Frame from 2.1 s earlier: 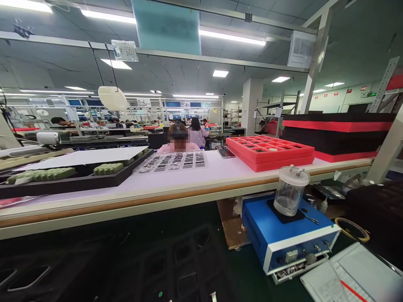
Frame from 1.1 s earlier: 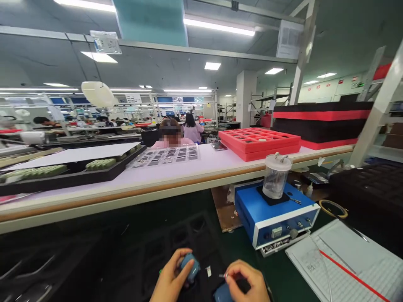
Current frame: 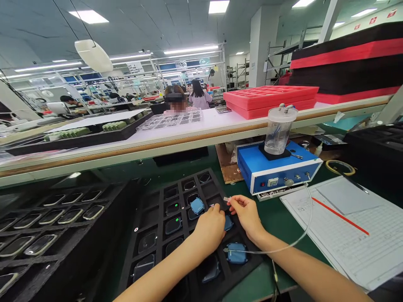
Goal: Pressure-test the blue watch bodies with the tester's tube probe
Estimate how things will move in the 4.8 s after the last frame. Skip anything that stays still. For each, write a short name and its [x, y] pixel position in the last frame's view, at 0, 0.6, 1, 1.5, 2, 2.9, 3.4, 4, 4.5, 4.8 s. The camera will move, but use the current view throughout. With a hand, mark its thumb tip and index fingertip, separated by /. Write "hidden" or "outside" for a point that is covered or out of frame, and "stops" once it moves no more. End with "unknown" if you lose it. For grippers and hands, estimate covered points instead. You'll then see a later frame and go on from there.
blue watch body: [227, 222] [217, 204] [218, 205] [217, 205] [217, 206] [218, 206] [220, 211] [221, 212] [227, 222] [228, 227]
small metal plug: [226, 200] [225, 203] [223, 208] [223, 209] [222, 209] hidden hidden hidden hidden hidden
left hand: [221, 231]/[224, 221] [220, 213]/[217, 199] [222, 213]/[218, 202] [223, 213]/[218, 202] [222, 213]/[217, 203] [223, 216]/[219, 205] [226, 222]/[223, 210] [226, 224]/[224, 211] [230, 234]/[225, 211] [229, 239]/[227, 223]
right hand: [229, 199]/[228, 203] [227, 203]/[228, 208] [224, 206]/[227, 212] [223, 208]/[227, 213] [222, 208]/[226, 215] [220, 209]/[223, 201] [220, 214]/[221, 202] [222, 213]/[225, 205] [229, 203]/[227, 203] [230, 200]/[229, 203]

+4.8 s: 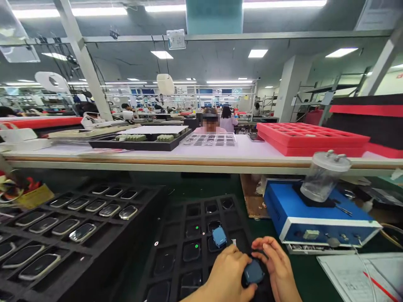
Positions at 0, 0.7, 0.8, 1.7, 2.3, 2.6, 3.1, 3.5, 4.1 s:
blue watch body: [219, 237] [219, 237] [219, 237] [220, 232] [187, 203] [228, 221] [234, 226] [234, 227] [236, 231]
left hand: [256, 291]/[253, 267] [251, 287]/[255, 265] [248, 280]/[248, 274] [222, 239]/[223, 221] [202, 216]/[163, 197] [232, 230]/[228, 213] [233, 231]/[233, 220] [233, 232]/[235, 220] [238, 242]/[236, 225]
right hand: [264, 241]/[260, 244] [249, 242]/[249, 250] [242, 241]/[235, 241] [237, 234]/[234, 238] [238, 236]/[238, 238] [241, 223]/[242, 228] [243, 222]/[244, 227] [241, 224]/[242, 230] [242, 232]/[235, 223]

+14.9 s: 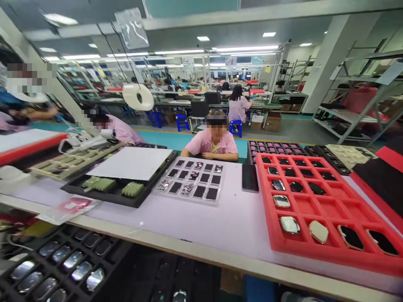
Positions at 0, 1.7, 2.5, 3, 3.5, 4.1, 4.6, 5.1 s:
blue watch body: hidden hidden [197, 272] [197, 272] [197, 272] [197, 272] [204, 263] outside

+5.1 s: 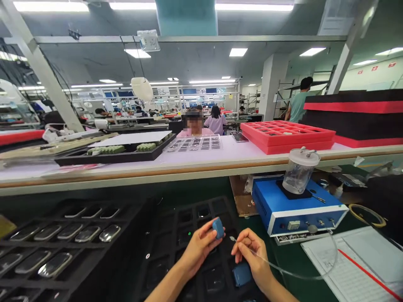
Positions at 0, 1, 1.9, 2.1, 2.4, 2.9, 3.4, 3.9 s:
blue watch body: [218, 227] [217, 239] [217, 243] [217, 242] [217, 237] [217, 239] stops
clear tube probe with metal tip: [299, 277] [290, 261] [292, 264] [291, 264] [291, 259] [291, 260] [291, 261] [287, 259]
left hand: [216, 229]/[218, 218] [216, 226]/[226, 227] [213, 228]/[226, 229] [213, 232]/[224, 227] [213, 230]/[223, 225] [214, 231]/[225, 226] [216, 230]/[226, 225] [220, 235]/[229, 227]
right hand: [236, 241]/[237, 244] [234, 241]/[231, 244] [233, 240]/[231, 245] stops

